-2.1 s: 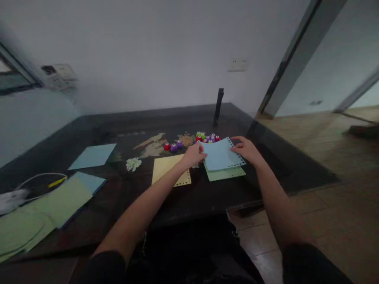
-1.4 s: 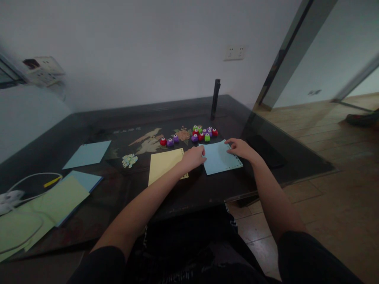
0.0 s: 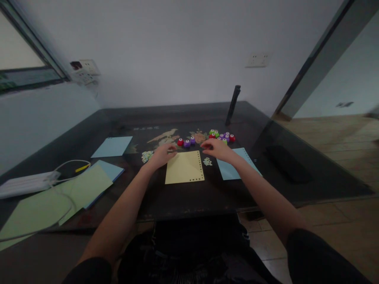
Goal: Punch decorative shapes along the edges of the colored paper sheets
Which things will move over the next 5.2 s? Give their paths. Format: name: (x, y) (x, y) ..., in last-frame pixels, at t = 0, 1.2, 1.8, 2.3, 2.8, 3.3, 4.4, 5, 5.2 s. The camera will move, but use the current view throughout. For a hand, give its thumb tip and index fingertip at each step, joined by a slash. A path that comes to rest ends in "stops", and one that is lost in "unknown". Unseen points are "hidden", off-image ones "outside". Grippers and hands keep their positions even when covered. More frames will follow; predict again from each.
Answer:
yellow punched paper sheet: (185, 166) (185, 166) (185, 159) (189, 146) (189, 148) (163, 127) (173, 132) (188, 134) (189, 133)
purple craft punch: (193, 141) (193, 141) (193, 141) (193, 141) (193, 141) (193, 141) (198, 140) (211, 151) (209, 150)
left hand: (175, 154)/(176, 152) (178, 161)/(176, 153) (176, 154)/(174, 144) (180, 157)/(183, 156) (183, 160)/(186, 160) (170, 139)/(172, 141) (179, 145)/(182, 146) (195, 149)/(198, 151) (193, 151)/(195, 155)
right hand: (204, 152)/(201, 149) (194, 153)/(195, 153) (195, 149)/(194, 149) (201, 138)/(201, 139) (201, 137)/(202, 140) (197, 140)/(198, 145) (191, 141)/(194, 137) (212, 148)/(210, 144) (209, 149)/(209, 144)

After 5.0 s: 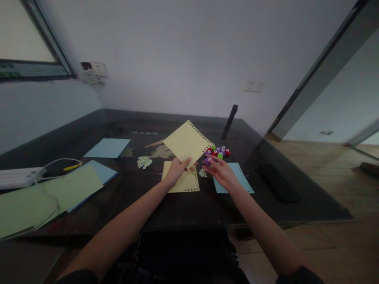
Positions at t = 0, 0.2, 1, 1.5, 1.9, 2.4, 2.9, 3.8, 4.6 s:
left hand: (192, 158)/(195, 161) (190, 160)/(192, 165) (191, 161)/(192, 168) (192, 162)/(193, 168) (192, 162)/(193, 167) (192, 162)/(193, 167) (191, 162)/(193, 169) (195, 166)/(195, 170) (194, 166)/(194, 169)

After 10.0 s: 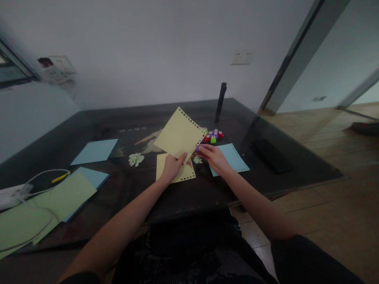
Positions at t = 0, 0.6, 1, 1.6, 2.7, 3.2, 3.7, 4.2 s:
yellow punched paper sheet: (180, 134) (177, 133) (177, 133) (178, 132) (192, 143) (193, 142) (196, 146) (215, 146)
purple craft punch: (200, 149) (202, 149) (202, 150) (204, 147) (222, 138) hidden hidden hidden
left hand: (186, 154)/(186, 158) (184, 153)/(185, 159) (184, 153)/(187, 158) (180, 150)/(180, 161) (189, 155)/(188, 155) (189, 156)/(188, 157) (182, 148)/(181, 151) (198, 143)/(193, 143)
right hand: (199, 148)/(198, 147) (202, 143)/(201, 149) (201, 147)/(201, 149) (200, 148)/(200, 143) (219, 141)/(218, 137) (213, 134)/(211, 136) (209, 142)/(212, 142) (226, 142)/(227, 138)

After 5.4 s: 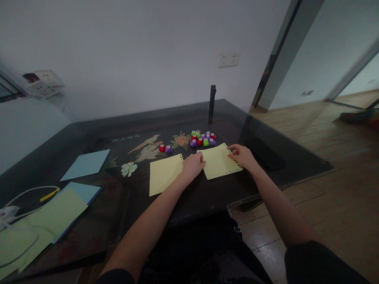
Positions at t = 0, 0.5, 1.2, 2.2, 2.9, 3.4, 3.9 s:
yellow punched paper sheet: (166, 173) (166, 173) (166, 173) (163, 172) (164, 153) (177, 130) (190, 135)
left hand: (203, 162)/(202, 163) (205, 162)/(203, 163) (164, 167)/(162, 158) (160, 163)/(157, 156) (156, 154)/(155, 157) (152, 149)/(154, 150) (165, 147)/(165, 144)
right hand: (229, 156)/(228, 150) (229, 155)/(228, 151) (176, 163)/(175, 154) (177, 157)/(182, 159) (180, 146)/(181, 146) (188, 138)/(189, 137) (197, 142)/(197, 139)

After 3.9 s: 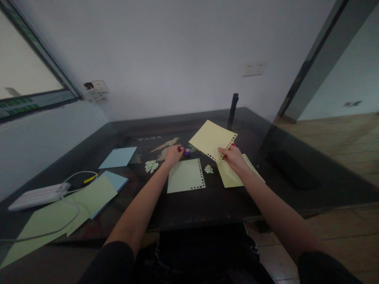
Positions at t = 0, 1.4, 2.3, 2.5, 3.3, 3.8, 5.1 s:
red craft punch: (181, 150) (198, 159) stops
left hand: (185, 150)/(185, 147) (198, 156)/(200, 155) (203, 160)/(201, 158) stops
right hand: (218, 148)/(218, 145) (214, 151)/(217, 150) (213, 150)/(213, 148) (211, 151)/(211, 149) (209, 154)/(208, 151) (209, 155)/(208, 151) (209, 156)/(209, 154)

